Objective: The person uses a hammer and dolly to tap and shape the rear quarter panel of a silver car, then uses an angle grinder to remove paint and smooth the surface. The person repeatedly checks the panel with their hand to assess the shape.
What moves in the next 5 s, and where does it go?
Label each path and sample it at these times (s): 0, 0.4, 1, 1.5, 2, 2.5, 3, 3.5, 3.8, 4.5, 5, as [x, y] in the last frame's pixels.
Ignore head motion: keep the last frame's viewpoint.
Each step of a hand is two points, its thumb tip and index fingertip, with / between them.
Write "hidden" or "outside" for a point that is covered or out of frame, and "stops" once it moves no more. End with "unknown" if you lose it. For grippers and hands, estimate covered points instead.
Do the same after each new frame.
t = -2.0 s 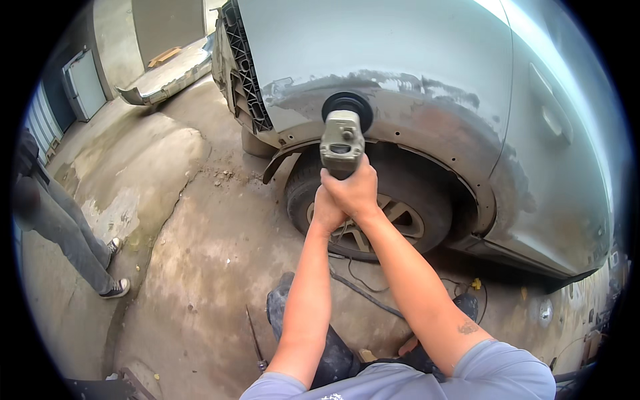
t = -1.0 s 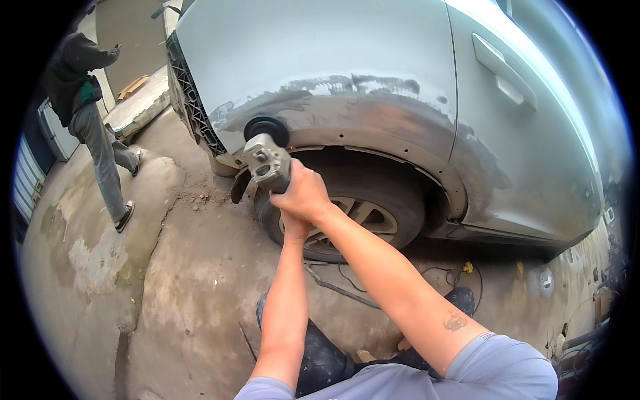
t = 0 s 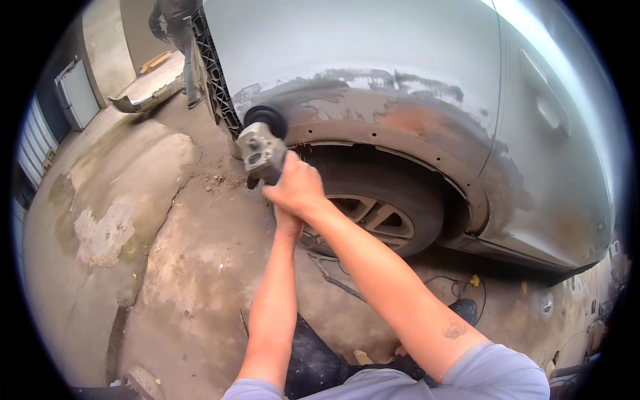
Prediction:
angle grinder: [263, 155] [251, 159] [284, 145] [290, 148] [377, 169] [401, 191] [354, 173] [344, 157] [404, 173] [434, 259] [402, 297]
left hand: [297, 186]/[294, 173] [290, 184]/[295, 174] [324, 183]/[317, 168] [339, 186]/[333, 170] [410, 210]/[402, 191] [417, 230]/[413, 209] [399, 212]/[391, 194] [393, 205]/[384, 187] [399, 212]/[395, 193] [426, 291]/[418, 274] [417, 346]/[419, 335]
right hand: [269, 186]/[285, 163] [266, 187]/[280, 165] [291, 174]/[311, 150] [310, 183]/[327, 158] [390, 195]/[404, 172] [409, 212]/[416, 197] [372, 203]/[387, 175] [365, 192]/[380, 165] [390, 193]/[400, 175] [448, 260]/[448, 258] [429, 309]/[417, 303]

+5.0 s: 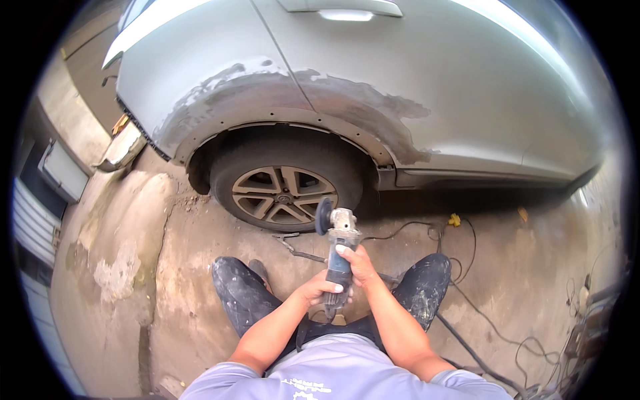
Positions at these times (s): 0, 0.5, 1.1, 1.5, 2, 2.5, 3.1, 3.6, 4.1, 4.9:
angle grinder: [341, 248] [177, 232] [229, 308] [220, 289] [230, 290] [214, 274] [195, 247] stops
left hand: [339, 288]/[350, 278] [202, 221]/[204, 221] [235, 292]/[240, 296] [229, 285]/[230, 292] [241, 291]/[241, 296] [232, 265]/[223, 273] [175, 98]/[161, 126] [271, 74]/[220, 93] [148, 120]/[155, 145] [316, 90]/[256, 80]
right hand: [338, 247]/[334, 245] [383, 268]/[387, 260] [448, 272]/[459, 261] [449, 267]/[461, 258] [447, 272]/[459, 264] [430, 278]/[436, 270] [449, 290]/[456, 285] [435, 273]/[441, 266] [443, 279]/[449, 272] [424, 309]/[427, 308]

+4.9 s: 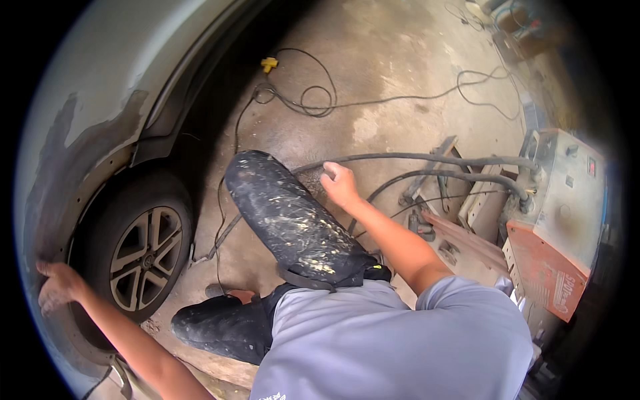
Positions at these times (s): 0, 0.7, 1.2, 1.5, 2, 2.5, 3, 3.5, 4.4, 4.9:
body hammer with dark handle: hidden [380, 271] [373, 260] [374, 258] [374, 255] [369, 217] [326, 171] [161, 215] [77, 356] [72, 345]
left hand: [40, 255]/[43, 307] [61, 283]/[51, 310] [166, 290]/[160, 293] [161, 286]/[154, 289] [163, 294]/[156, 300] [173, 298]/[166, 303] [61, 312]/[68, 343] unknown
right hand: [322, 178]/[324, 171] [373, 253]/[376, 254] [365, 271]/[367, 271] [367, 263]/[370, 262] [364, 255]/[367, 254] [357, 220]/[359, 220] [327, 174]/[331, 176] [193, 197]/[203, 190] [82, 337]/[72, 321] [80, 333]/[74, 315]

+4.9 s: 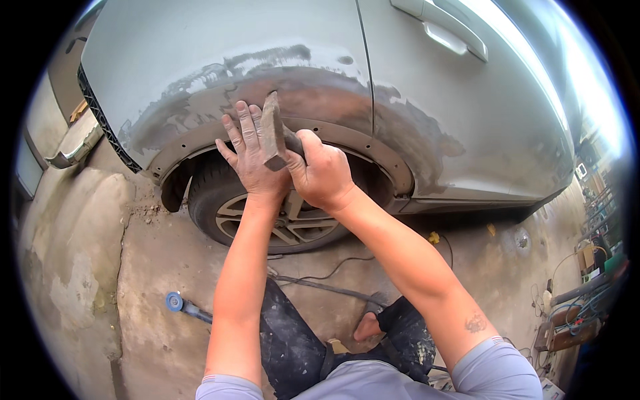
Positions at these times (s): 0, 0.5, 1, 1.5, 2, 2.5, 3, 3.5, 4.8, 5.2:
body hammer with dark handle: [285, 137] [287, 141] [393, 197] [329, 149] [338, 152] [365, 157] [362, 219] [414, 277] [392, 282] [382, 295]
left hand: [281, 135]/[253, 106] [281, 129]/[236, 104] [385, 132]/[337, 104] unknown
right hand: [276, 155]/[295, 147] [293, 160]/[304, 148] [374, 206]/[379, 191] [323, 163]/[338, 153] [330, 160]/[341, 151] [360, 172]/[360, 167] [360, 229]/[356, 233] [406, 285]/[406, 290] [386, 299]/[393, 299] [374, 305]/[379, 302]

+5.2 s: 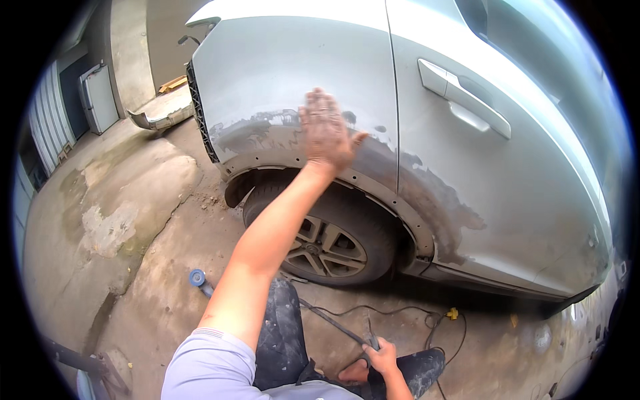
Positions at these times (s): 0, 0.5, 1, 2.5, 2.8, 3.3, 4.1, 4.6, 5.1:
body hammer with dark handle: [374, 340] [384, 337] [380, 339] [402, 321] [391, 253] [230, 202] [225, 161] [224, 166] [241, 173]
left hand: [361, 133]/[323, 95] [324, 136]/[283, 103] [220, 138]/[199, 126] [227, 114]/[212, 144] [251, 110]/[228, 138] [287, 131]/[249, 141] unknown
right hand: [363, 346]/[369, 346] [372, 348]/[376, 347] [370, 345]/[374, 345] [388, 336]/[393, 339] [380, 281]/[390, 280] [259, 210]/[256, 192] [247, 171]/[246, 160] [247, 175]/[248, 166] [269, 195]/[270, 182]

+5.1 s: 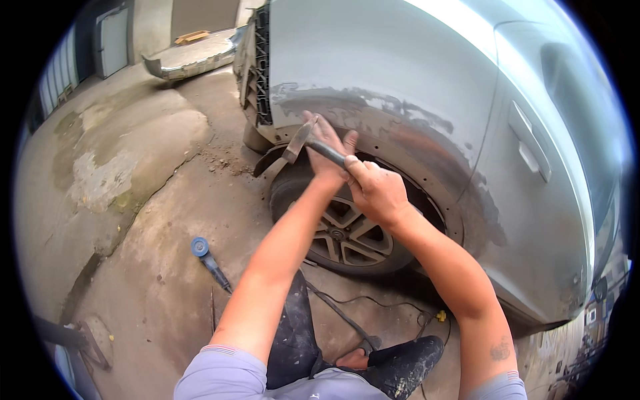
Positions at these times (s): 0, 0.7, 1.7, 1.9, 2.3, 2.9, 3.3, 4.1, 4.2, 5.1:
body hammer with dark handle: [315, 145] [421, 213] [317, 134] [320, 133] [293, 138] [414, 282] [441, 358] [434, 319] [438, 311] [372, 152]
left hand: [348, 129]/[307, 113] [407, 118]/[349, 105] [395, 147]/[356, 126] [394, 148]/[355, 125] [389, 154]/[353, 128] [289, 83]/[253, 96] [412, 115]/[351, 113] [419, 123]/[362, 108] [412, 119]/[354, 106] [387, 174]/[381, 142]
right hand: [345, 177]/[348, 163] [422, 241]/[432, 244] [346, 157]/[350, 148] [345, 161]/[349, 151] [321, 158]/[325, 147] [416, 301]/[426, 301] [433, 366]/[433, 368] [431, 334]/[436, 337] [432, 327]/[437, 332] [391, 183]/[397, 171]

